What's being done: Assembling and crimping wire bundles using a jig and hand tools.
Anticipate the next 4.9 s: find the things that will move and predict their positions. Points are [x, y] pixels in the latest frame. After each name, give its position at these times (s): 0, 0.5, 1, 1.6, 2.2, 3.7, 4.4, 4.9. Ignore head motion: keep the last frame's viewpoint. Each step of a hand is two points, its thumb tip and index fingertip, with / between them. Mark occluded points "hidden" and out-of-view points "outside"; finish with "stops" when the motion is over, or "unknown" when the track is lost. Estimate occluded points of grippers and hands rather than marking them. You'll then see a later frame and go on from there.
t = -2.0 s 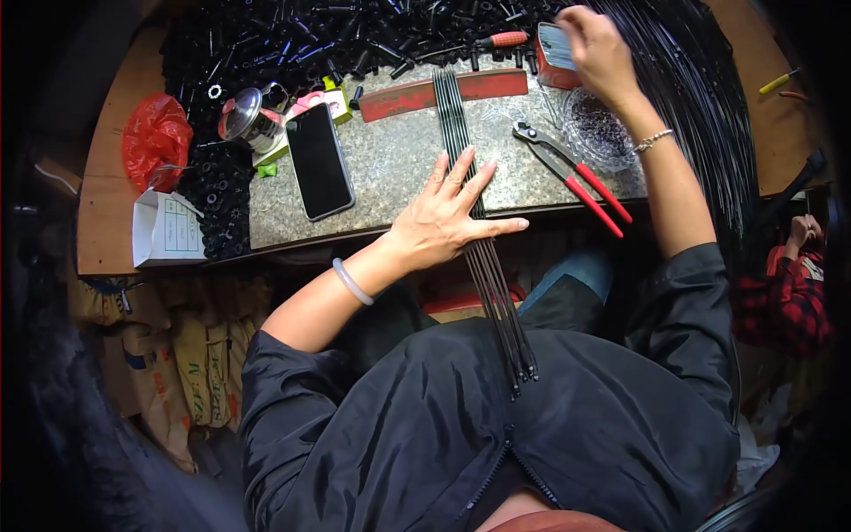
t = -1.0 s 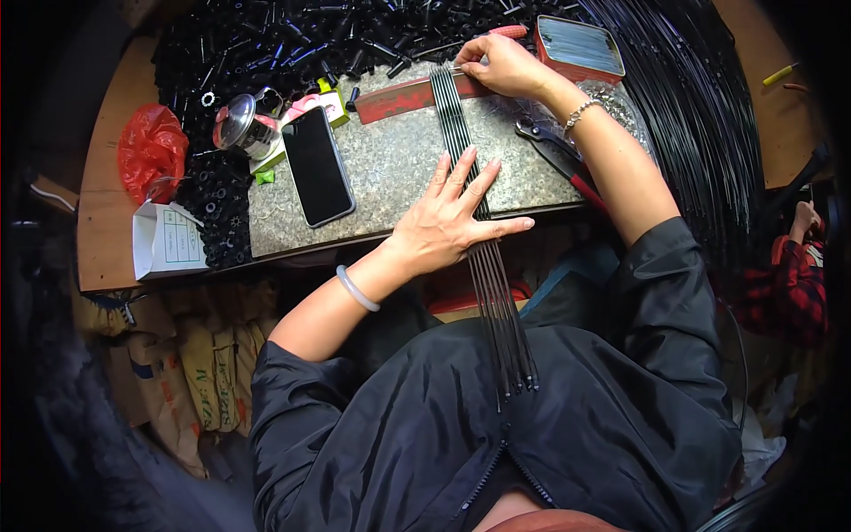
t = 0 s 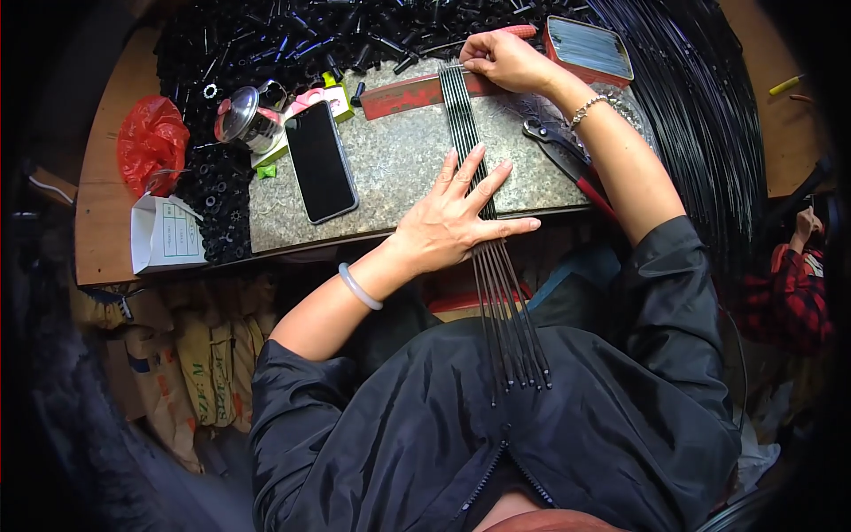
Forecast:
thin silver wire pin: hidden hidden hidden hidden [470, 56] [455, 61] stops
right hand: [464, 62]/[469, 61] [463, 65]/[464, 61] [464, 59]/[457, 54] [569, 38]/[573, 35] [483, 51]/[485, 47] [463, 55]/[467, 56] stops

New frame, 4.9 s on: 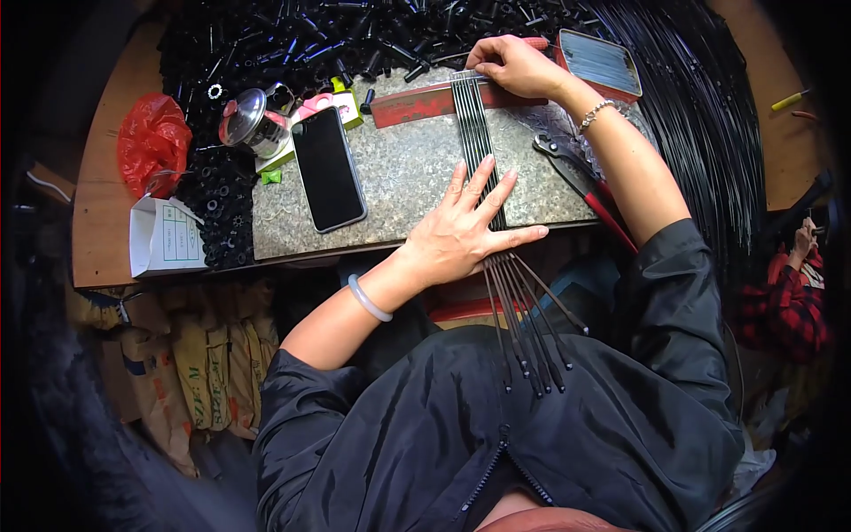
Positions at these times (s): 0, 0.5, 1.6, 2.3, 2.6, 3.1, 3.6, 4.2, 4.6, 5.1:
bundle of black umbrella ribs: hidden hidden [526, 240] [523, 273] [519, 274] [520, 278] [522, 278] [524, 286] [526, 294] [528, 244]
thin silver wire pin: hidden hidden hidden hidden hidden [618, 311] [612, 315] [585, 323] [577, 340] hidden
right hand: [474, 67]/[473, 66] [462, 65]/[456, 61] [566, 54]/[566, 45] [578, 33]/[581, 32] [649, 133]/[655, 121] [641, 308]/[660, 310] [632, 313]/[648, 316] [618, 316]/[622, 322] [610, 327]/[618, 335] [615, 362]/[674, 259]

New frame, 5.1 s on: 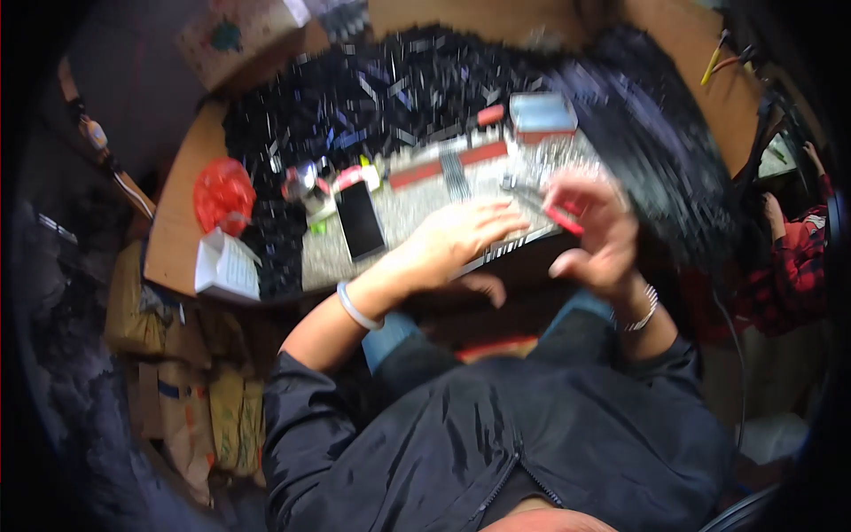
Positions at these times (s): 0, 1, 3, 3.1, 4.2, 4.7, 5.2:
bundle of black umbrella ribs: [481, 239] [642, 255] [496, 375] stops
thin silver wire pin: hidden hidden [483, 252] [484, 252] [465, 257] stops
left hand: [497, 288]/[516, 226] [501, 276]/[494, 239] [460, 272]/[460, 254] [460, 270]/[465, 255] [440, 266]/[445, 258] stops
right hand: [538, 279]/[547, 196] [634, 249]/[608, 260] [475, 277]/[461, 296] [469, 277]/[459, 297] unknown

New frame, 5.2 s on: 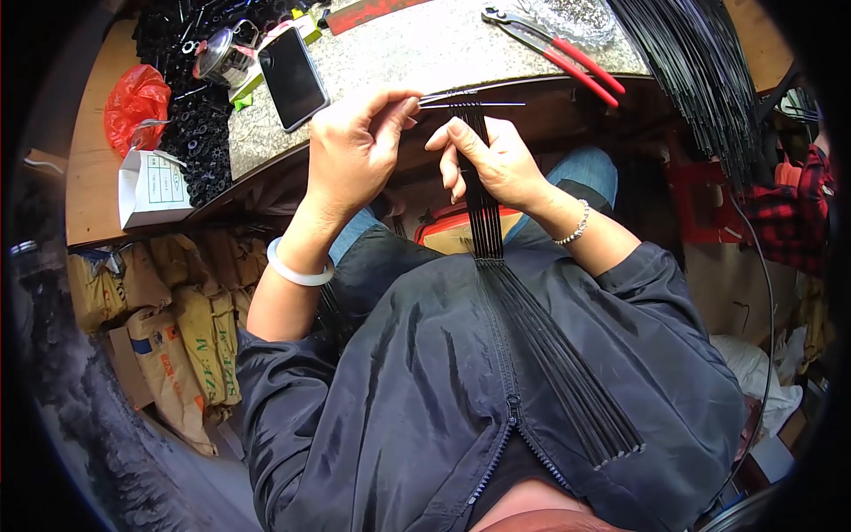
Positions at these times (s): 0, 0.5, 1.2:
thin silver wire pin: [441, 92] [461, 91] [469, 91]
left hand: [407, 105]/[414, 92] [432, 109]/[443, 92] [390, 80]/[444, 73]

